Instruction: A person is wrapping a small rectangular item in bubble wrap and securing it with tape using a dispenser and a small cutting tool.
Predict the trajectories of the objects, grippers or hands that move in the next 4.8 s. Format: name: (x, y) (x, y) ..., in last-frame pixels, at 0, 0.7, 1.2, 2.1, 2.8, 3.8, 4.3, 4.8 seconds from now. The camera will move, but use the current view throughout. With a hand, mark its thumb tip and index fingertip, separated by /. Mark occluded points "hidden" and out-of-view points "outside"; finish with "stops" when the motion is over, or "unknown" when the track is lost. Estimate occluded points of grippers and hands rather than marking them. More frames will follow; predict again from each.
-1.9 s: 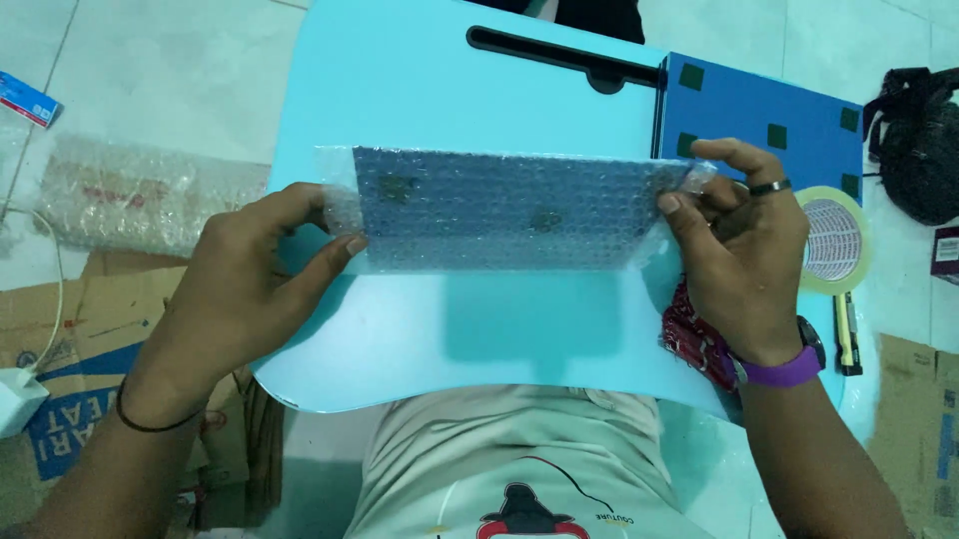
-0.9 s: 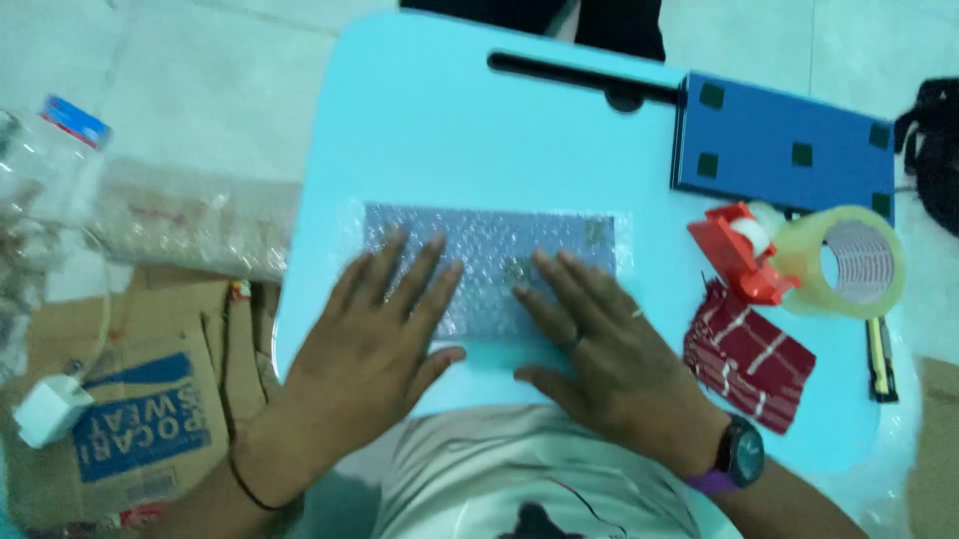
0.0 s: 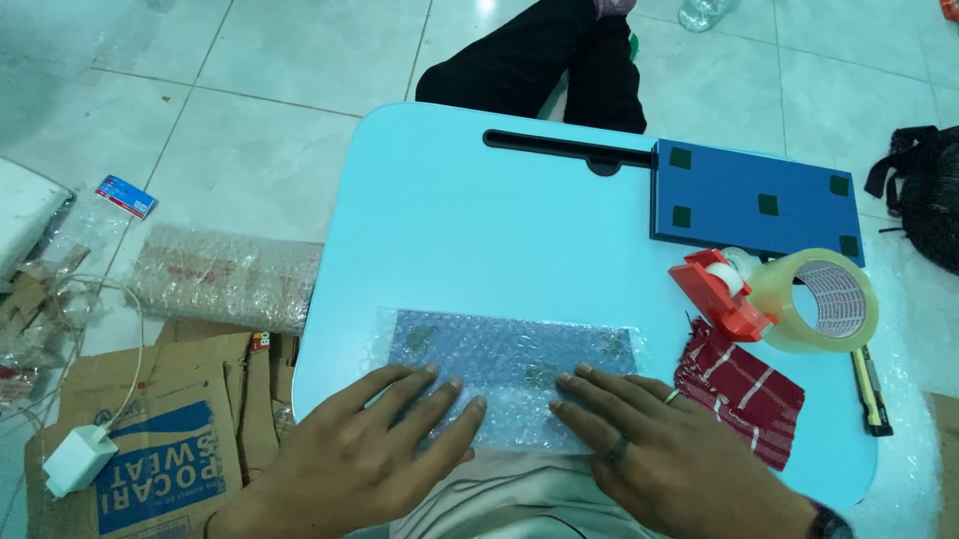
bubble-wrapped rectangular panel: (506, 377) (535, 230) (505, 229) (536, 287) (538, 273) stops
red tape dispenser: (719, 293) (719, 293) (719, 293) (719, 293) (719, 293) (719, 293) (683, 269) (600, 299)
left hand: (462, 448)/(472, 402) (448, 224)/(473, 183) (427, 232)/(421, 172) (487, 336)/(479, 311) (526, 310)/(531, 223) (515, 312)/(513, 209) (511, 310)/(510, 198) (513, 344)/(518, 196)
right hand: (587, 467)/(553, 402) (625, 233)/(602, 202) (587, 168)/(557, 135) (579, 293)/(580, 239) (581, 284)/(585, 230) (548, 335)/(531, 286) (655, 272)/(695, 225) (579, 312)/(582, 252)

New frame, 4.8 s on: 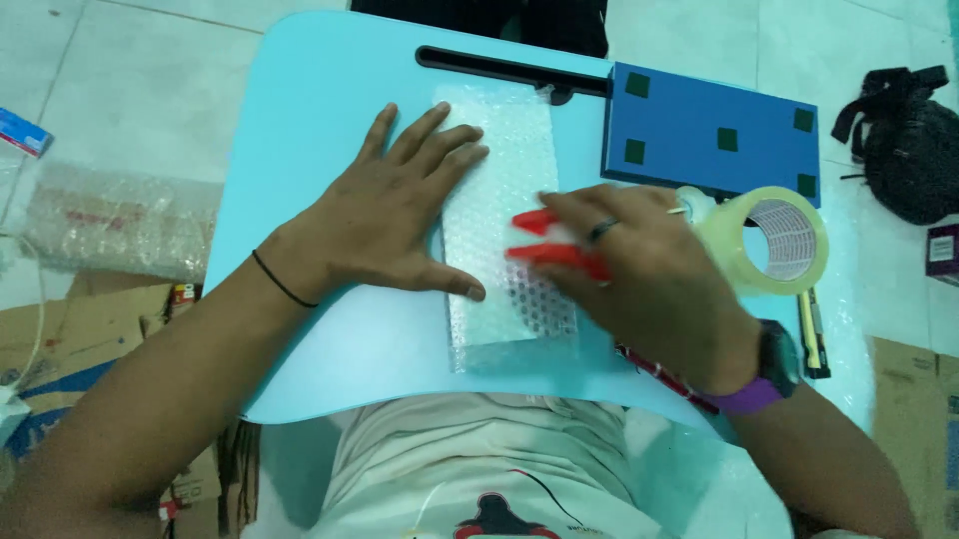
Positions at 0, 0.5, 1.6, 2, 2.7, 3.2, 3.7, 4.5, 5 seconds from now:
red tape dispenser: (557, 246) (508, 250) (520, 244) (523, 234) (524, 216) (521, 219) (528, 219) (485, 125) (360, 83)
small piece of clear tape: hidden hidden hidden hidden hidden hidden hidden (561, 187) (505, 201)
left hand: (479, 306)/(479, 148) (480, 329)/(504, 166) (506, 266)/(516, 218) (501, 256)/(520, 208) (488, 244)/(501, 180) (487, 245)/(500, 181) (499, 247)/(509, 184) (462, 182)/(454, 101) (362, 118)/(328, 65)
right hand: (544, 267)/(543, 201) (531, 294)/(505, 199) (555, 281)/(558, 240) (562, 261)/(587, 258) (614, 237)/(623, 236) (591, 242)/(609, 240) (588, 239)/(597, 236) (616, 202)/(620, 190) (515, 290)/(525, 202)

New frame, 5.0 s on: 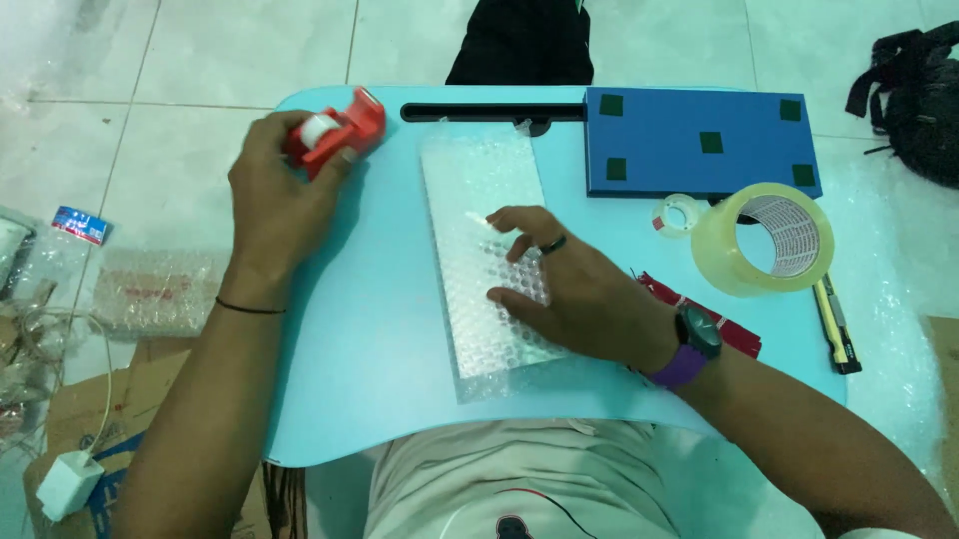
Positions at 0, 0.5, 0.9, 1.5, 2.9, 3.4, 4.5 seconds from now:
small piece of clear tape: (479, 220) (517, 239) (524, 231) (512, 242) (474, 241) (477, 238) (482, 244)
left hand: (345, 162)/(308, 120) (402, 231)/(399, 174) (456, 290)/(455, 235) (465, 295)/(462, 222) (479, 300)/(468, 208) (461, 248)/(464, 213) (468, 262)/(469, 251)
right hand: (502, 304)/(496, 219) (530, 245)/(530, 236) (536, 237)/(536, 230) (530, 249)/(522, 239) (485, 249)/(505, 253) (490, 245)/(499, 246) (501, 246)/(501, 222)

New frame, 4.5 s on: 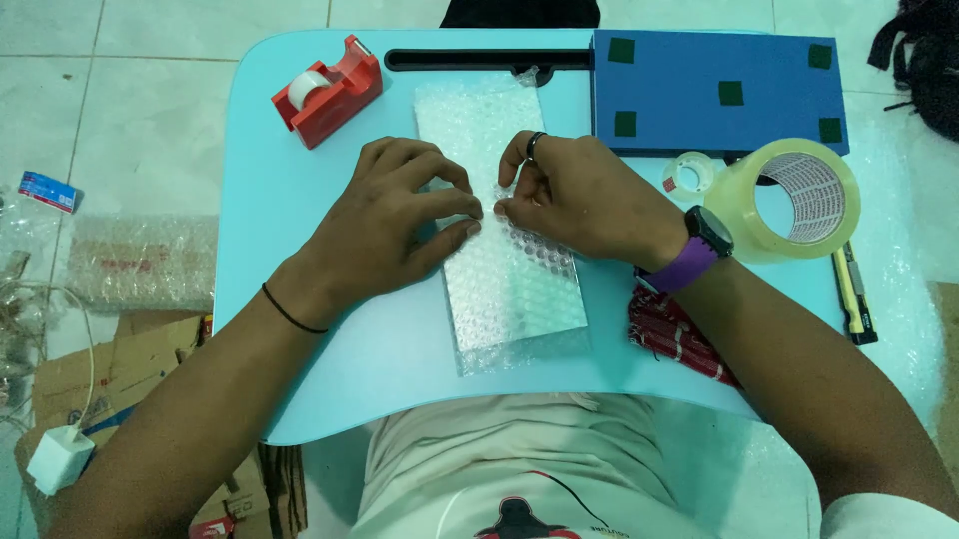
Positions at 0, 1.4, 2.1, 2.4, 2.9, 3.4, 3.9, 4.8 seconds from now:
bubble-wrapped rectangular panel: (499, 222) (499, 222) (499, 222) (499, 222) (499, 222) (499, 222) (499, 222) (468, 222)
yellow utility knife: (853, 293) (853, 293) (853, 293) (853, 293) (853, 293) (853, 293) (880, 268) (524, 357)
left hand: (474, 230)/(475, 219) (476, 248)/(485, 231) (333, 105)/(272, 20) (355, 132)/(294, 46) (487, 250)/(500, 179) (494, 327)/(514, 236) (479, 331)/(488, 227) (430, 366)/(452, 285)
right hand: (509, 212)/(508, 187) (522, 214)/(508, 177) (493, 217)/(503, 177) (490, 218)/(498, 175) (520, 190)/(512, 163) unknown

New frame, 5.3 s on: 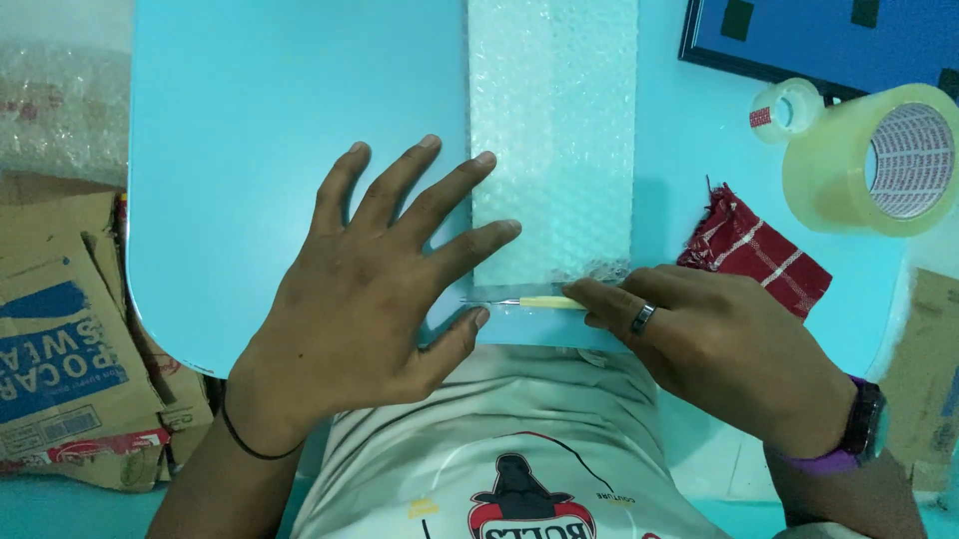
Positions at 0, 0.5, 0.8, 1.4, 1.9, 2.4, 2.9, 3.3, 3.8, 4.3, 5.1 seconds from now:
yellow utility knife: (548, 302) (542, 300) (542, 301) (576, 299) (606, 296) (637, 294) (677, 291) (704, 291) (773, 284) (797, 265) (825, 314)
narrow bubble wrap offcut: hidden hidden hidden hidden hidden hidden hidden (550, 296) (550, 296) (495, 326) (652, 341)
left hand: (475, 319)/(507, 226) (475, 316)/(506, 230) (477, 318)/(503, 228) (478, 310)/(502, 228) (474, 310)/(499, 227) (469, 312)/(497, 229) (465, 317)/(494, 228) (466, 315)/(494, 229) (466, 326)/(489, 300) (432, 361)/(453, 334) (648, 389)/(706, 356)
right hand: (613, 326)/(567, 281) (605, 331)/(561, 279) (612, 333)/(575, 283) (654, 335)/(608, 282) (706, 346)/(644, 273) (741, 349)/(679, 267) (787, 353)/(705, 269) (796, 340)/(743, 275) (794, 318)/(791, 279) (794, 303)/(795, 263) (685, 359)/(760, 353)

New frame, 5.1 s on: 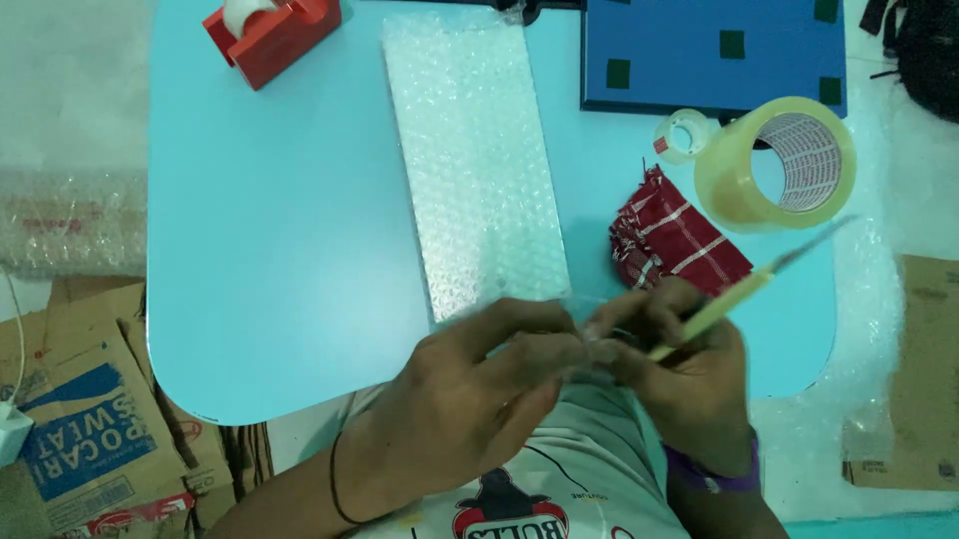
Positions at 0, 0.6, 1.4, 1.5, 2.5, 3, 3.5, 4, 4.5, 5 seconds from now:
bubble-wrapped rectangular panel: (475, 172) (474, 230) (420, 223) (402, 214) (456, 209) (456, 196) (456, 189) (452, 197) stops
yellow utility knife: (725, 301) (843, 300) (797, 359) (777, 350) (678, 306) (666, 287) (588, 319) (556, 330) (498, 330) (492, 330)
narrow bubble wrap offcut: (587, 347) (672, 314) (778, 272) stops
left hand: (553, 378)/(580, 339) (492, 341)/(505, 277) (463, 312)/(451, 231) (474, 294)/(440, 211) (448, 120)/(331, 83) (477, 286)/(490, 204) (454, 339)/(464, 247) (395, 353)/(413, 277) (379, 359)/(413, 276) (383, 356)/(411, 278)
right hand: (614, 358)/(673, 342) (757, 286)/(782, 333) (713, 356)/(727, 371) (695, 359)/(717, 371) (654, 342)/(662, 339) (669, 328)/(654, 309) (616, 340)/(611, 308) (585, 350)/(569, 312) (532, 339)/(495, 313) (529, 339)/(495, 317)

